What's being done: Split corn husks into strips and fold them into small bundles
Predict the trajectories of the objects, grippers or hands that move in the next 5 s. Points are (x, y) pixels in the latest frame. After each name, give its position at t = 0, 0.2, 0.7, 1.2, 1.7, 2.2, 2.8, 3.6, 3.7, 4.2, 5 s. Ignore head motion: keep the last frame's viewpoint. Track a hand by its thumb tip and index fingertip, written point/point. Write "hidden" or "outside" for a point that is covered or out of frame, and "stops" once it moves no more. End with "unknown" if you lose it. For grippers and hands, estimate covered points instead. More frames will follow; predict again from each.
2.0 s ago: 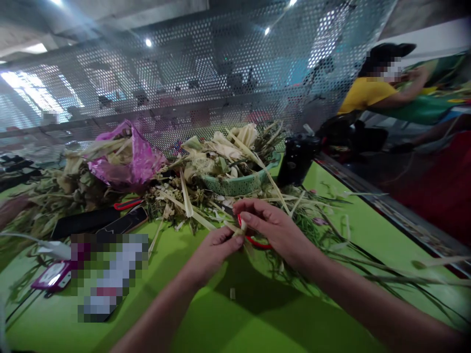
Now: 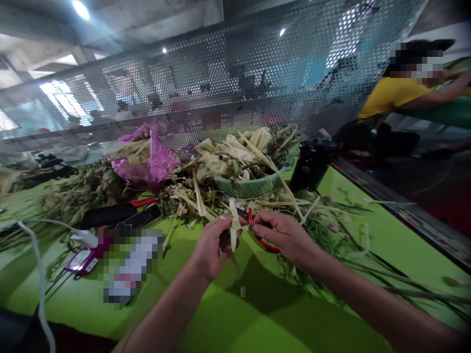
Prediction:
small folded corn husk bundle: (235, 225) (232, 217) (237, 219) (238, 218) (240, 218) (240, 217) (245, 223) (248, 226) (248, 225) (246, 223) (242, 229)
left hand: (235, 217)/(239, 220) (230, 212)/(237, 212) (244, 224)/(247, 214) (243, 221)/(245, 220) (241, 219)/(244, 218) (239, 219)/(241, 215) (242, 223)/(243, 218) (244, 228)/(242, 231) (245, 228)/(243, 231) (241, 223)/(240, 227) (244, 223)/(241, 226)
right hand: (251, 224)/(259, 235) (253, 214)/(255, 219) (239, 232)/(244, 241) (242, 239)/(254, 248) (241, 240)/(253, 251) (251, 234)/(238, 226) (255, 225)/(249, 216) (249, 229)/(255, 229) (251, 228)/(256, 228) (250, 225)/(251, 226) (250, 229)/(250, 213)

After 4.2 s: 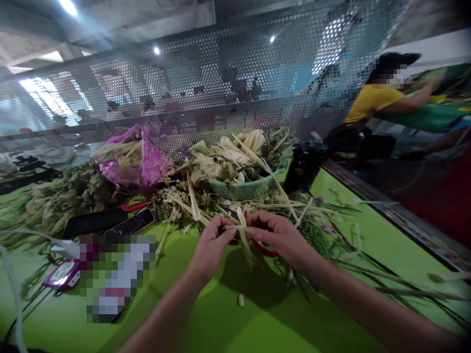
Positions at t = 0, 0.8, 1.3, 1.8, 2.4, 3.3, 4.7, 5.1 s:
left hand: (237, 228)/(236, 231) (241, 228)/(237, 231) (239, 230)/(235, 237) (238, 225)/(237, 231) (247, 236)/(247, 239) (243, 240)/(242, 238) (244, 233)/(239, 240) (236, 228)/(238, 226)
right hand: (246, 229)/(247, 230) (246, 233)/(246, 217) (248, 229)/(252, 228) (245, 239)/(239, 235) (249, 229)/(254, 231) (248, 234)/(245, 235) (257, 215)/(260, 210) (254, 221)/(252, 214)

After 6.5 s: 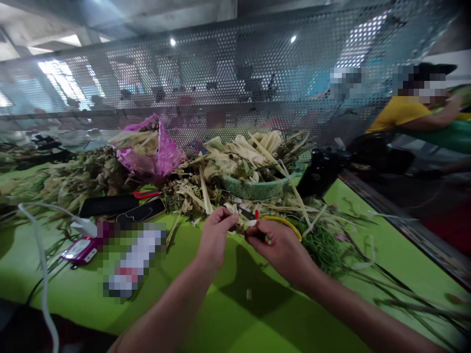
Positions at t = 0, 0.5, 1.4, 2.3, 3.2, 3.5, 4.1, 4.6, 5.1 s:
small folded corn husk bundle: (242, 223) (247, 222) (252, 224) (231, 222) hidden hidden hidden (252, 258) (252, 258)
long tapered corn husk: (205, 195) (205, 195) (205, 195) (205, 195) (205, 195) (205, 195) (229, 182) (233, 196) (230, 189)
left hand: (238, 216)/(234, 220) (246, 217)/(244, 220) (256, 226)/(254, 230) (231, 210)/(227, 213) (261, 249)/(265, 242) (256, 243)/(260, 243) (235, 210)/(243, 218) (244, 218)/(245, 214) (238, 214)/(240, 216)
right hand: (249, 235)/(248, 238) (248, 229)/(246, 228) (262, 217)/(259, 218) (233, 245)/(240, 252) (225, 213)/(223, 208) (207, 209)/(206, 207) (252, 212)/(250, 204) (257, 223)/(254, 218) (252, 223)/(252, 225)

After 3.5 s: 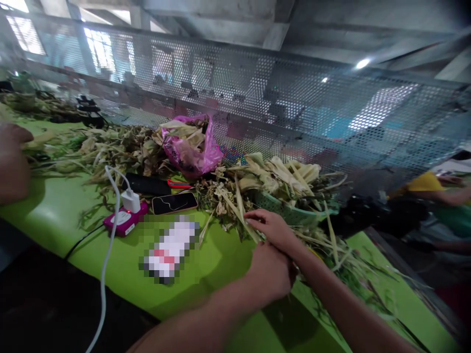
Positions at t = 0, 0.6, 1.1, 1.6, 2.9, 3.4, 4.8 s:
long tapered corn husk: (240, 201) (272, 200) (272, 215) (270, 207) (272, 217) (257, 217) (282, 209)
left hand: (294, 267)/(296, 268) (283, 230)/(287, 240) (292, 241)/(291, 237) (288, 236)/(285, 237) unknown
right hand: (248, 220)/(243, 217) (300, 237)/(298, 229) (304, 250)/(300, 243) (300, 248)/(296, 249) (303, 247)/(298, 237) (291, 253)/(286, 247) (302, 249)/(298, 249)

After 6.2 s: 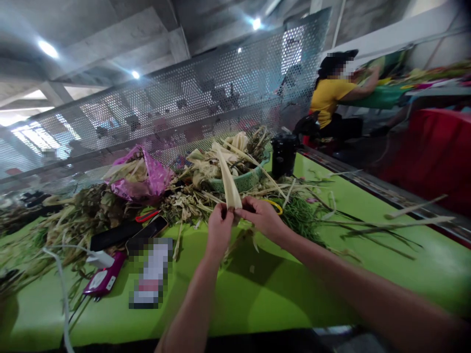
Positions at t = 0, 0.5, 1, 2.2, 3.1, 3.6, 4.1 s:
long tapered corn husk: (229, 183) (214, 198) (191, 190) (211, 189) (218, 190) (219, 196) (218, 195)
left hand: (233, 209)/(233, 211) (210, 203)/(208, 210) (204, 200)/(206, 207) (227, 204)/(229, 211) (236, 212)/(233, 210) stops
right hand: (236, 211)/(238, 212) (261, 191)/(259, 192) unknown

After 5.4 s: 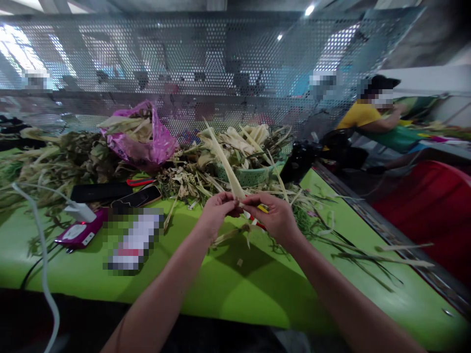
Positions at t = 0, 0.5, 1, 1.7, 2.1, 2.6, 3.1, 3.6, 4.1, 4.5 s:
long tapered corn husk: (230, 176) (241, 171) (233, 172) (237, 171) (257, 169) (235, 174) (229, 180) (246, 175) (232, 179) (242, 175)
left hand: (242, 202)/(239, 201) (244, 202)/(242, 204) (243, 202)/(240, 204) (244, 202)/(242, 204) (247, 204)/(246, 207) (240, 200)/(239, 206) (243, 203)/(242, 203) (248, 206)/(247, 209) (240, 204)/(239, 208) (242, 201)/(246, 205)

